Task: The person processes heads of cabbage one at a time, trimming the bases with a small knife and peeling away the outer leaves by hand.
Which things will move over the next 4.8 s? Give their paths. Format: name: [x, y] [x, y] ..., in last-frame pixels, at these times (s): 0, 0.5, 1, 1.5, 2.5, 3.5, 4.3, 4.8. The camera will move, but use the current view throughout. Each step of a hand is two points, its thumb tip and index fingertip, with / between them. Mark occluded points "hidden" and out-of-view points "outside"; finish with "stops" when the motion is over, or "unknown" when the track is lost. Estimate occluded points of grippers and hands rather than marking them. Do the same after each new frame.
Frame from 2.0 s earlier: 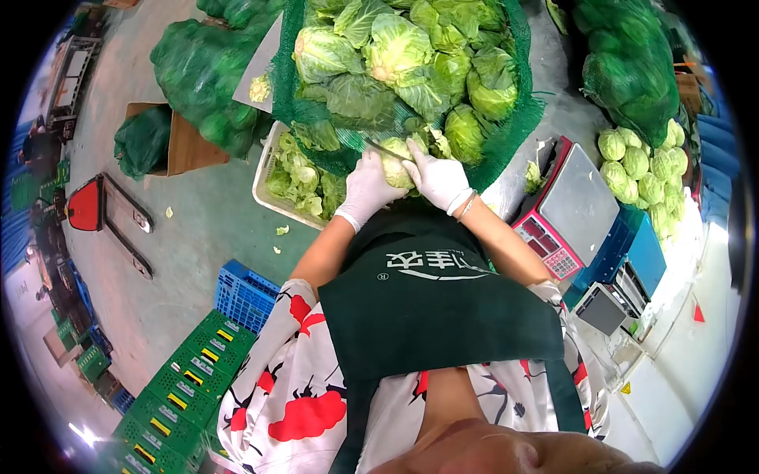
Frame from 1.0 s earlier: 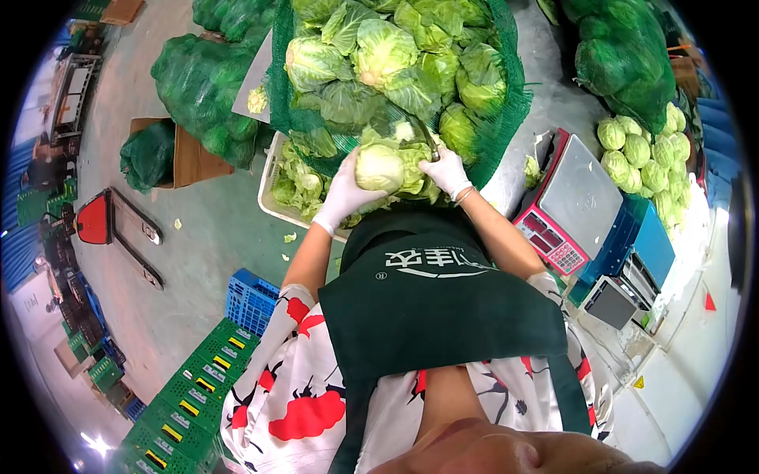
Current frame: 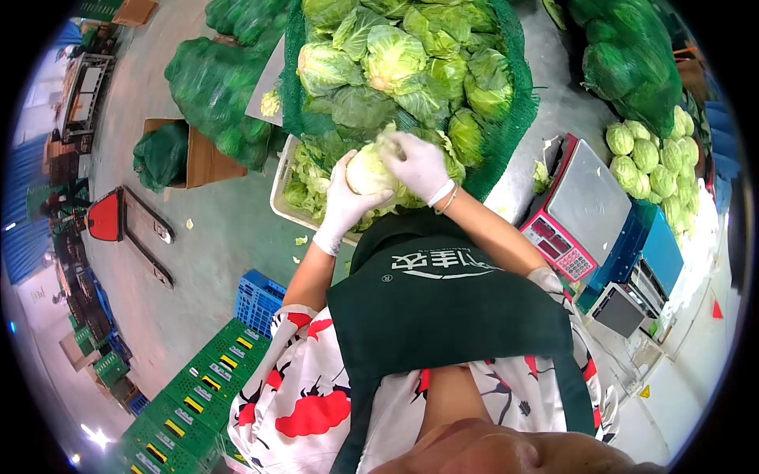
small curved knife: [409, 149] [406, 150] [403, 151] [417, 116] [399, 153] hidden [412, 120] [383, 153]
pale green cabbage: [371, 172] [347, 157] [365, 160] [374, 160] [396, 147] [301, 172] [365, 148] [363, 149]
bunch of loose cabbage leaves: [409, 190] [409, 190] [409, 190] [409, 190] hidden [388, 163] [427, 176] [427, 176]
left hand: [387, 193]/[352, 153] [348, 172]/[329, 151] [380, 195]/[325, 130] [360, 191]/[362, 144] [403, 168]/[375, 137] [266, 178]/[316, 158] [377, 180]/[335, 132] [375, 173]/[334, 136]
right hand: [380, 154]/[387, 135] [360, 165]/[373, 131] [408, 130]/[377, 153] [402, 175]/[393, 122] [404, 168]/[415, 139] [409, 163]/[415, 145] [399, 164]/[402, 139] [402, 170]/[404, 157]

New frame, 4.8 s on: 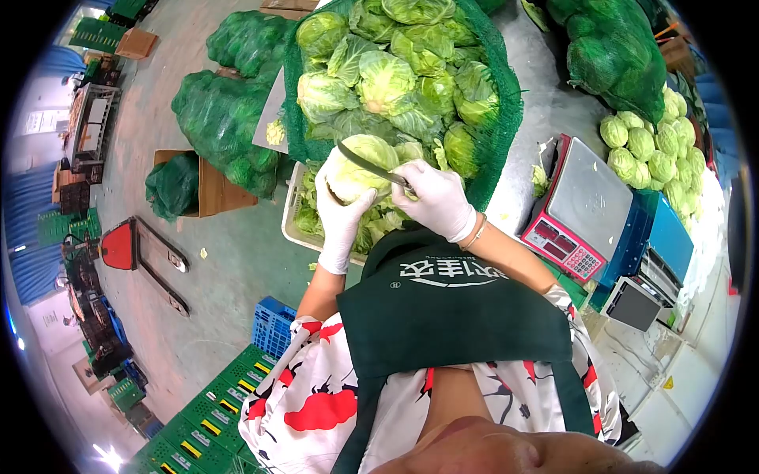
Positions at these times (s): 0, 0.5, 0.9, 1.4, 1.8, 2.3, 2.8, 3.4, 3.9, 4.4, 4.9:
small curved knife: [379, 171] [366, 181] [359, 176] [414, 156] [429, 121] [429, 119] [451, 125] [603, 176] [674, 186] [633, 128] [472, 142]
pale green cabbage: [362, 168] [363, 175] [367, 172] [358, 170] [356, 175] [346, 180] [341, 176] [570, 146] [684, 172] [664, 134] [664, 134]
bunch of loose cabbage leaves: [406, 172] [406, 172] [406, 172] [406, 172] [402, 178] [414, 188] [414, 188] [414, 188] [414, 188] [414, 188] [422, 186]
left hand: [374, 190]/[335, 159] [380, 197]/[340, 164] [384, 196]/[336, 163] [375, 188]/[334, 161] [344, 185]/[337, 163] [312, 180]/[361, 163] [354, 186]/[351, 161] [523, 136]/[513, 114] [521, 116]/[513, 101] [422, 144]/[420, 134] [417, 177]/[409, 150]
right hand: [398, 185]/[398, 172] [389, 197]/[376, 158] [381, 193]/[372, 160] [386, 169]/[409, 125] [409, 154]/[404, 144] [410, 153]/[418, 127] [441, 139]/[452, 117] [612, 164]/[585, 154] [695, 179]/[686, 173] [625, 115]/[614, 114] [464, 158]/[465, 147]

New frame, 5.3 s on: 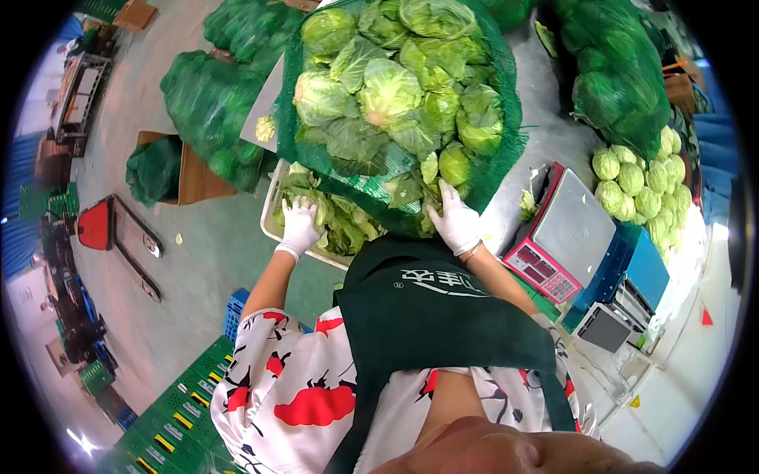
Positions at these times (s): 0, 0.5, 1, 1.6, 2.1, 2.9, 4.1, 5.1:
small curved knife: [436, 196] [409, 172] [441, 184] [464, 183] [441, 158] [419, 195] [427, 181] [439, 185]
small green cabbage: [455, 164] [455, 164] [437, 172] [432, 172] [415, 179] [388, 189] [385, 184] [391, 177]
bunch of loose cabbage leaves: [330, 218] [305, 208] stops
left hand: [321, 225]/[318, 203] [340, 135]/[300, 113] [405, 91]/[396, 66] [432, 190]/[423, 152] [417, 202]/[393, 167] [406, 220]/[358, 187] [389, 217]/[360, 177] [401, 211]/[353, 172]
right hand: [433, 208]/[445, 178] [427, 190]/[425, 185] [434, 182]/[436, 161] [449, 193]/[458, 177] [431, 176]/[446, 160] [417, 215]/[409, 198] [431, 198]/[431, 185] [435, 204]/[440, 184]

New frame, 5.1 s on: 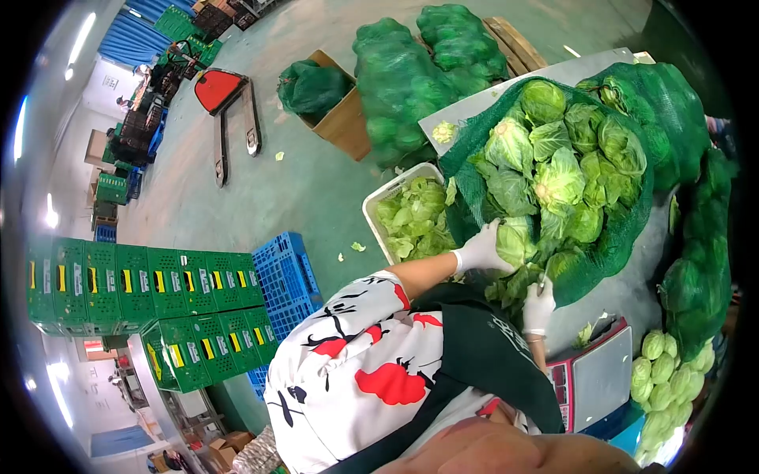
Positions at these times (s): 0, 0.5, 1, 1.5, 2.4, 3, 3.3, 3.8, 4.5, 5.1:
small curved knife: [544, 273] [531, 274] [526, 269] [531, 266] [534, 269] [537, 270] [528, 251] [532, 256] [519, 238] hidden
small green cabbage: [517, 242] [512, 246] [512, 248] [513, 248] [497, 245] [494, 251] [502, 249] [503, 242] [509, 241] [515, 250]
left hand: [510, 271]/[494, 218] [510, 269]/[497, 222] [517, 264]/[498, 225] [517, 266]/[501, 225] [502, 249]/[485, 232] [492, 252]/[494, 232] [499, 246]/[487, 219] [505, 257]/[491, 216] [510, 261]/[496, 213] [506, 268]/[512, 222]
right hand: [533, 285]/[545, 273] [525, 282]/[528, 283] [519, 281]/[525, 285] [527, 278]/[531, 277] [507, 262]/[523, 249] [530, 269]/[536, 268] [518, 257]/[525, 262] [522, 258]/[525, 267] [520, 255]/[536, 242] [533, 245]/[536, 243]

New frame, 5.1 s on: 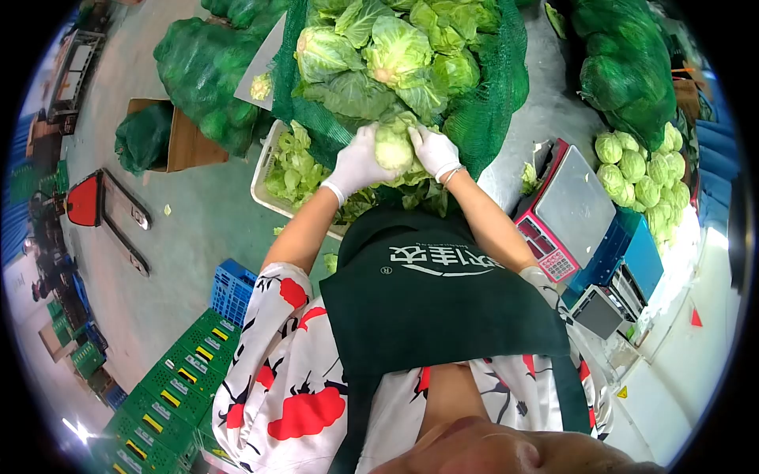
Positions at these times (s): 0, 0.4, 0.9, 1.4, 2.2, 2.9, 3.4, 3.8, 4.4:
small green cabbage: [395, 147] [371, 158] [379, 152] [379, 151] [378, 149] [370, 153] [361, 170] [334, 167] [333, 151]
bunch of loose cabbage leaves: hidden [408, 174] [408, 174] [408, 174] [408, 174] [408, 174] [408, 174] [381, 166] [401, 145]
left hand: [397, 172]/[373, 124] [365, 180]/[334, 144] [391, 181]/[349, 131] [390, 179]/[351, 125] [384, 179]/[352, 126] [382, 180]/[353, 136] [372, 193]/[349, 153] [351, 187]/[311, 153] [349, 168]/[317, 138]
right hand: [411, 130]/[415, 125] [411, 173]/[412, 158] [439, 153]/[441, 145] [394, 143]/[395, 127] [389, 139]/[389, 124] [374, 147]/[387, 129] [378, 152]/[381, 134] [382, 144]/[384, 129] [381, 153]/[374, 142]

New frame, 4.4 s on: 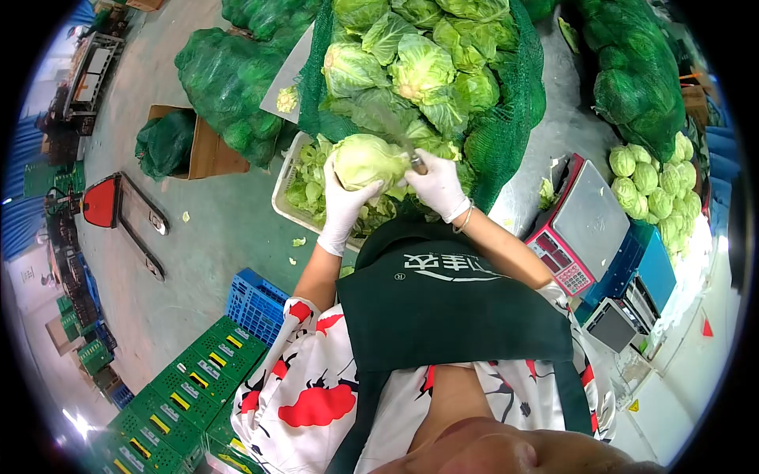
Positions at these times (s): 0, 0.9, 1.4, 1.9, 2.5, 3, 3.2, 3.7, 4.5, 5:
small curved knife: [406, 145] [404, 145] [434, 129] [532, 160] [666, 230] [586, 163] [476, 142] [526, 156] [536, 148] [528, 145]
small green cabbage: [362, 165] [363, 166] [316, 174] [503, 167] [674, 215] hidden hidden hidden hidden hidden
leafy green cabbage: [484, 144] [484, 144] [484, 144] [484, 144] [484, 144] [484, 144] [484, 144] [484, 144] [495, 145] [393, 165]
bunch of loose cabbage leaves: [421, 160] [421, 160] [407, 161] [405, 188] [405, 188] [405, 188] [392, 160] [349, 175] [328, 174] [328, 174]
left hand: [378, 181]/[346, 151] [323, 179]/[352, 142] [300, 169]/[341, 147] [474, 197]/[473, 133] [522, 142]/[521, 117] [463, 144]/[463, 115] [455, 192]/[463, 153] [346, 195]/[355, 171] [488, 170]/[498, 117] [397, 172]/[374, 146]
right hand: [408, 168]/[402, 157] [394, 199]/[396, 152] [432, 159]/[426, 143] [524, 172]/[502, 159] [682, 224]/[678, 223] [598, 153]/[589, 149] [479, 151]/[479, 133] [523, 169]/[536, 143] [528, 153]/[532, 157] [520, 144]/[534, 127]

